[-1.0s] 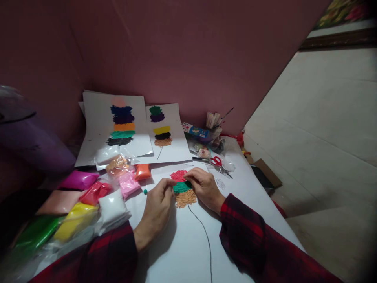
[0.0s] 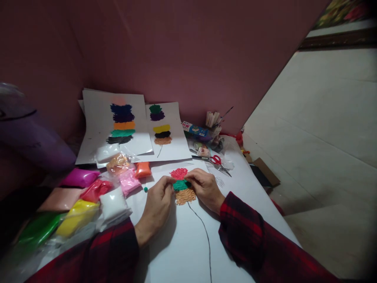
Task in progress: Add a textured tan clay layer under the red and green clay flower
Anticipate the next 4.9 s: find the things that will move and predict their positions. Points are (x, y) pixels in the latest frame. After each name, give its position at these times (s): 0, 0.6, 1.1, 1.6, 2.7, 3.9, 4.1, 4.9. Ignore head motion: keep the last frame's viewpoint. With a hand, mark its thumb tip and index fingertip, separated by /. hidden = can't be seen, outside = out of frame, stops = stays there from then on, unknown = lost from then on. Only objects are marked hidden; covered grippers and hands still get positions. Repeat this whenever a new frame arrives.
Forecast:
thin toothpick-like clay tool: (184, 178) (184, 180) (184, 181) (185, 182) (185, 186) (186, 192) stops
right hand: (188, 178)/(183, 180) (189, 179)/(184, 181) (190, 181)/(184, 183) (190, 183)/(185, 184) (191, 186)/(185, 187) (193, 190)/(187, 192) (193, 191)/(187, 192) (194, 195)/(187, 196)

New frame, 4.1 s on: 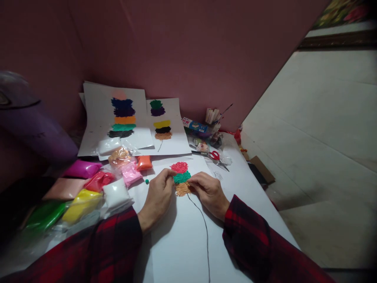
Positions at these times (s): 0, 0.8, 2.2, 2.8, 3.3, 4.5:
thin toothpick-like clay tool: (186, 184) (187, 186) (189, 192) (191, 192) (196, 188) (195, 178)
left hand: (172, 177)/(178, 177) (172, 177)/(177, 177) (172, 178)/(177, 177) (172, 177)/(177, 177) (184, 182)/(186, 184) (179, 175)/(174, 181)
right hand: (192, 183)/(187, 184) (193, 186)/(187, 188) (196, 195)/(190, 196) (199, 195)/(192, 196) (201, 188)/(198, 191) (199, 176)/(198, 181)

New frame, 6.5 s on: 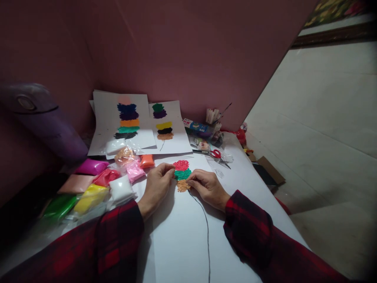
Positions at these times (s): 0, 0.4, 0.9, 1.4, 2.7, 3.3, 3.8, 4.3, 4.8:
thin toothpick-like clay tool: (186, 182) (186, 181) (187, 180) (184, 181) (182, 182) (179, 184) (179, 183) (182, 180) (195, 169)
left hand: (175, 170)/(177, 170) (175, 171)/(177, 170) (176, 168)/(176, 173) (176, 166)/(173, 176) (175, 169)/(175, 168) (175, 169)/(175, 168) (175, 169)/(176, 168) (174, 169)/(176, 168) (174, 164)/(171, 175)
right hand: (189, 180)/(188, 186) (189, 180)/(188, 186) (190, 178)/(188, 184) (188, 179)/(187, 185) (185, 181)/(183, 185) (184, 182)/(182, 187) (183, 182)/(182, 187) (186, 180)/(183, 184) (200, 166)/(197, 169)

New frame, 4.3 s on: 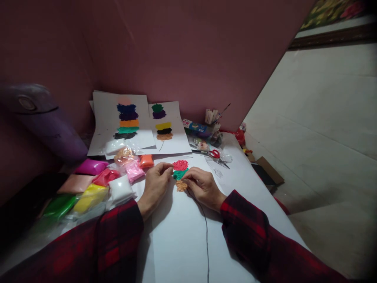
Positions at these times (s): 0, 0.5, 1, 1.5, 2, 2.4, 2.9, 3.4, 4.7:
thin toothpick-like clay tool: (181, 180) (194, 169) (190, 176) (191, 171) (191, 170) (191, 170) (190, 170) (192, 165) (184, 158)
left hand: (173, 168)/(175, 168) (173, 164)/(170, 175) (175, 168)/(172, 170) (175, 169)/(174, 166) (178, 169)/(174, 174) (178, 173)/(178, 172) (176, 172)/(178, 171) (177, 174)/(177, 173) (172, 165)/(173, 176)
right hand: (185, 180)/(182, 183) (199, 166)/(196, 169) (192, 174)/(192, 179) (194, 170)/(191, 173) (194, 169)/(191, 171) (196, 168)/(193, 169) (195, 169)/(192, 171) (197, 163)/(194, 165) (187, 156)/(183, 157)

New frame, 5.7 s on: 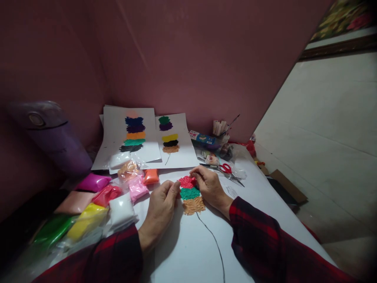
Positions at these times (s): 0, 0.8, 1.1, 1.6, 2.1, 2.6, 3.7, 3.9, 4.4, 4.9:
thin toothpick-like clay tool: (190, 175) (188, 177) (189, 177) (189, 178) (190, 179) (190, 179) (196, 170) (196, 169) (199, 168) (221, 173)
left hand: (179, 182)/(178, 197) (181, 182)/(179, 197) (181, 183)/(178, 197) (181, 183)/(178, 197) (181, 183)/(178, 197) (181, 183)/(178, 197) (180, 185)/(178, 194) (182, 184)/(178, 193) (181, 185)/(179, 192) (173, 187)/(177, 184)
right hand: (194, 173)/(190, 176) (193, 176)/(190, 179) (193, 177)/(191, 181) (193, 177)/(191, 182) (193, 178)/(191, 183) (193, 179)/(191, 184) (203, 167)/(200, 168) (204, 166)/(201, 167) (213, 162)/(207, 165) (228, 177)/(225, 183)

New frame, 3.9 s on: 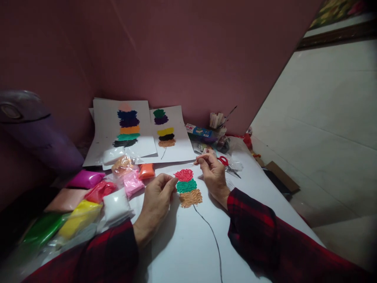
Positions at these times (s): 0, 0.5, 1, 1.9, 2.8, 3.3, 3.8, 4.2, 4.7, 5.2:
white paper sheet with red, green and tan clay flower: (195, 222) (195, 222) (195, 222) (199, 217) (205, 214) (205, 214) (205, 216) (205, 218) (202, 222) (203, 221)
thin toothpick-like clay tool: (192, 162) (195, 161) (217, 165) hidden hidden hidden hidden hidden hidden hidden
left hand: (177, 177)/(174, 186) (177, 178)/(175, 186) (169, 181)/(173, 178) (165, 180)/(171, 174) (169, 182)/(174, 178) (170, 182)/(174, 179) (170, 182)/(175, 178) (171, 182)/(178, 179) (176, 186)/(182, 187) (176, 192)/(185, 192)
right hand: (200, 159)/(197, 160) (209, 155)/(203, 158) (225, 169)/(221, 175) (225, 172)/(230, 183) (235, 168)/(232, 175) (234, 168)/(232, 176) (233, 169)/(231, 177) (230, 170)/(239, 182) (225, 173)/(231, 179) (207, 159)/(203, 168)

